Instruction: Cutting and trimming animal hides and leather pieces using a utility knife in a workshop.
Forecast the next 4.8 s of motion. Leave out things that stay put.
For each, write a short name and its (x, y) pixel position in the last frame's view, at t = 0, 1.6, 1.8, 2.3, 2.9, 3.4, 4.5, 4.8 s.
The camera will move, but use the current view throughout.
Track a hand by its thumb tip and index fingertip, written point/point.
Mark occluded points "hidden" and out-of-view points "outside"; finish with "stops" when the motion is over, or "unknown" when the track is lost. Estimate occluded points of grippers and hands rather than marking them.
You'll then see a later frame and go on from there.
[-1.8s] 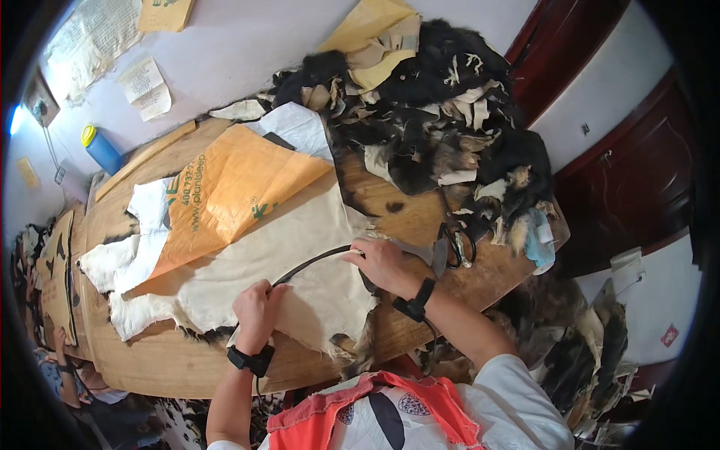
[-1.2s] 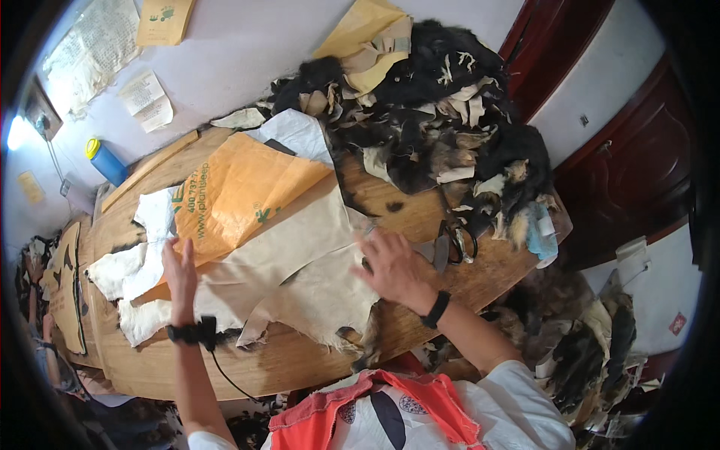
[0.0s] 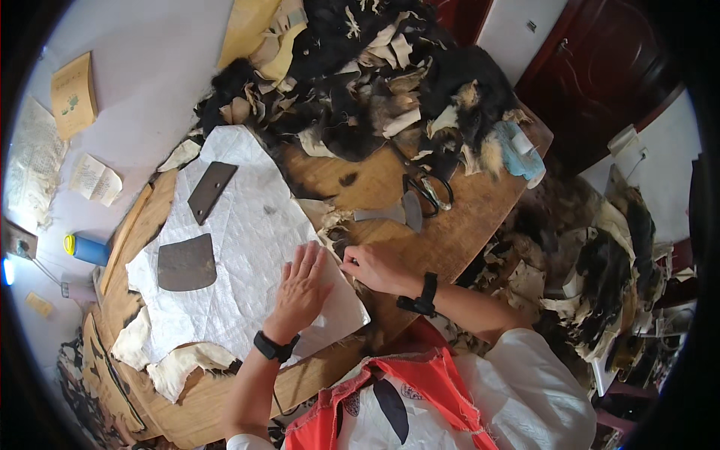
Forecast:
small cream hide piece with dark fur: (315, 300) (315, 300) (315, 300) (305, 294) (304, 268) (302, 277) (319, 290) (319, 290)
white and orange pattern sheet: (245, 253) (248, 257) (238, 246) (212, 248) stops
left hand: (329, 288)/(320, 251) (288, 351)/(288, 326) (250, 335)/(251, 327) (333, 341)/(332, 310) (269, 291)/(273, 277) (305, 325)/(316, 306) (313, 318)/(284, 287) (326, 312)/(302, 284)
right hand: (345, 268)/(354, 265) (359, 284)/(346, 263) (375, 265)/(373, 246) (356, 274)/(339, 269) (324, 248)/(328, 245) (346, 249)/(331, 250) (369, 251)/(359, 243) (529, 173)/(530, 172)

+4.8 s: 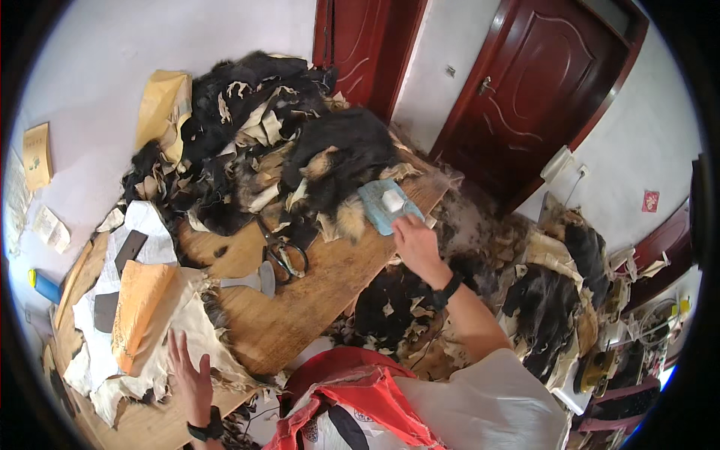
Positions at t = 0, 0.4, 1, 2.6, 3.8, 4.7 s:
left hand: (204, 361)/(181, 334) (293, 374)/(279, 360) (287, 370)/(286, 368) outside (204, 434)/(206, 424) outside
right hand: (396, 229)/(399, 228) (404, 198)/(405, 201) (327, 277)/(324, 271) (219, 391)/(227, 396) (183, 388)/(190, 393) (189, 397)/(193, 399)

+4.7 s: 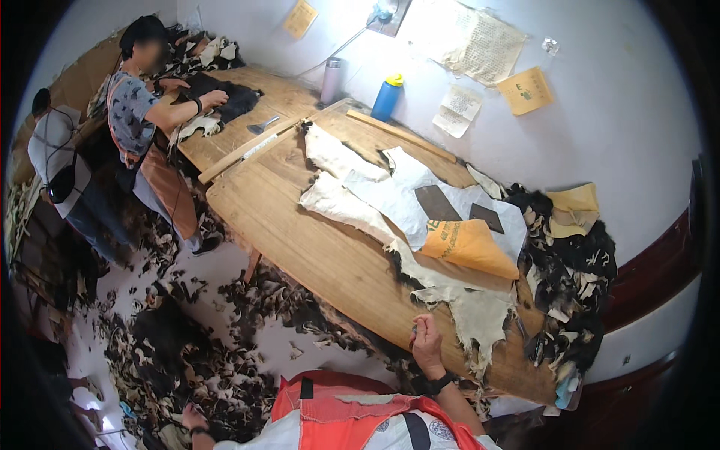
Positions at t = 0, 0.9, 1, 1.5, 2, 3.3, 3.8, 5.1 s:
white thread with needle: hidden (413, 331) (416, 343) (400, 357) (388, 360) (370, 364) (373, 358) (370, 363)
left hand: (189, 401)/(192, 397) (404, 331)/(415, 320) (408, 342)/(412, 338) (393, 361)/(394, 354) (379, 369)/(390, 365) (364, 362)/(364, 361) (364, 357)/(363, 355) (366, 372)/(373, 361)
right hand: (420, 320)/(414, 322) (417, 333)/(406, 339) (434, 331)/(422, 338) (412, 343)/(403, 352) (377, 366)/(380, 361) (371, 373)/(369, 372) (383, 364)/(383, 357) (377, 368)/(379, 365)

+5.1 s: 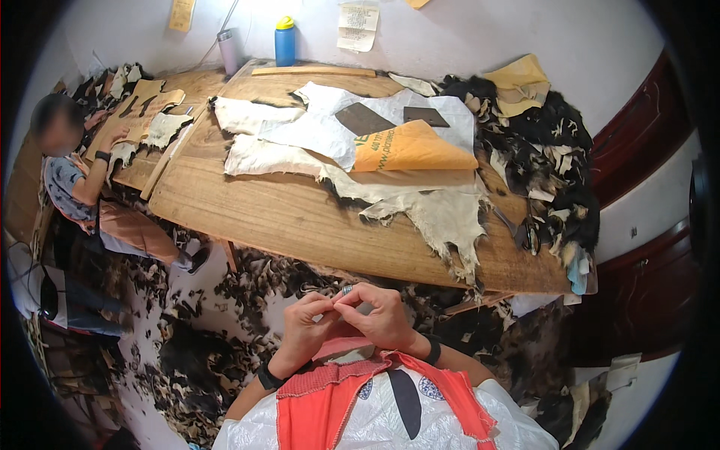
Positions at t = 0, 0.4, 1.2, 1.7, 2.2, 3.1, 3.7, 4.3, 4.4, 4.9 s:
white thread with needle: (334, 304) (334, 304) (341, 293) (340, 284) (338, 302) (383, 353) (475, 362) (438, 372) (425, 371) (408, 350)
left hand: (338, 314)/(340, 300) (338, 313)/(339, 302) (341, 308)/(344, 301) (329, 298)/(331, 310) (331, 306)/(331, 320) (303, 334)/(305, 333) (328, 298)/(328, 299) (249, 313)/(254, 314) (226, 314)/(232, 314) (225, 314)/(228, 315)
right hand: (339, 306)/(341, 302) (341, 308)/(341, 302) (351, 285)/(345, 290) (361, 283)/(361, 287) (349, 307)/(348, 302) (439, 363)/(440, 364) (594, 394)/(597, 390) (602, 378)/(603, 369) (599, 366)/(598, 359) (596, 344)/(599, 334)

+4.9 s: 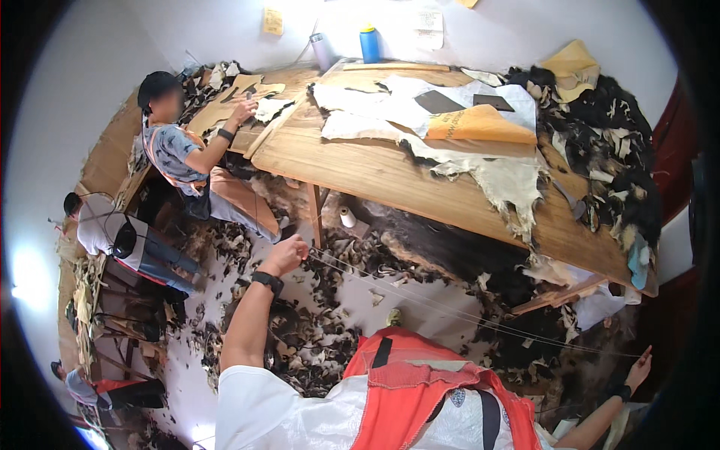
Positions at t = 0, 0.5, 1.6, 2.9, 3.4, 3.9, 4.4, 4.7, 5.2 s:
white thread with needle: (461, 315) (485, 338) (436, 293) (439, 292) (426, 293) (438, 299) (436, 305) (441, 311) (557, 335)
left hand: (298, 254)/(301, 256) (375, 258)/(377, 264) (428, 282)/(428, 290) (438, 284)/(435, 291) (379, 303)/(378, 296) (422, 302)/(425, 305) (228, 248)/(225, 238) (206, 244)/(208, 237) (250, 246)/(255, 244)
right hand: (645, 357)/(649, 347) (630, 316)/(629, 312) (453, 286)/(451, 271) (444, 281)/(445, 296) (455, 277)/(447, 288) (451, 290)/(442, 295) (624, 310)/(624, 304) (641, 309)/(639, 304) (643, 310)/(643, 302)

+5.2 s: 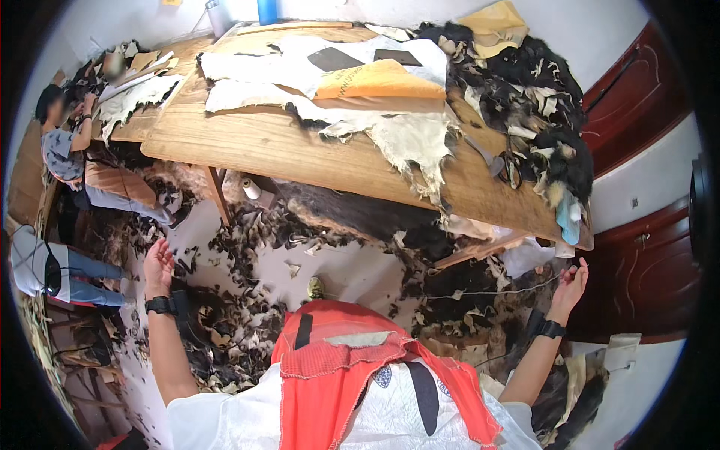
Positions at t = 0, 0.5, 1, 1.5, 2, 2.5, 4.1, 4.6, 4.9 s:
small cream hide piece with dark fur: (409, 141) (409, 141) (409, 141) (409, 141) (409, 141) (409, 141) (413, 152) stops
white thread with needle: (489, 292) (481, 303) (486, 301) (494, 283) hidden hidden (422, 129) stops
gray flared-blade leather knife: (489, 160) (489, 160) (489, 160) (489, 160) (489, 160) (486, 149) (501, 144) stops
left hand: (155, 241)/(161, 238) (233, 249)/(240, 253) (313, 254)/(310, 271) (352, 210)/(353, 213) (409, 179)/(408, 182) (411, 154)/(408, 158) (411, 136)/(414, 129) (409, 134)/(413, 127) (411, 128)/(411, 124)
right hand: (584, 267)/(583, 259) (571, 290)/(569, 281) (572, 290)/(572, 281) (569, 282)/(563, 280) (497, 171)/(501, 173) (485, 165)/(490, 162) (432, 134)/(435, 134) stops

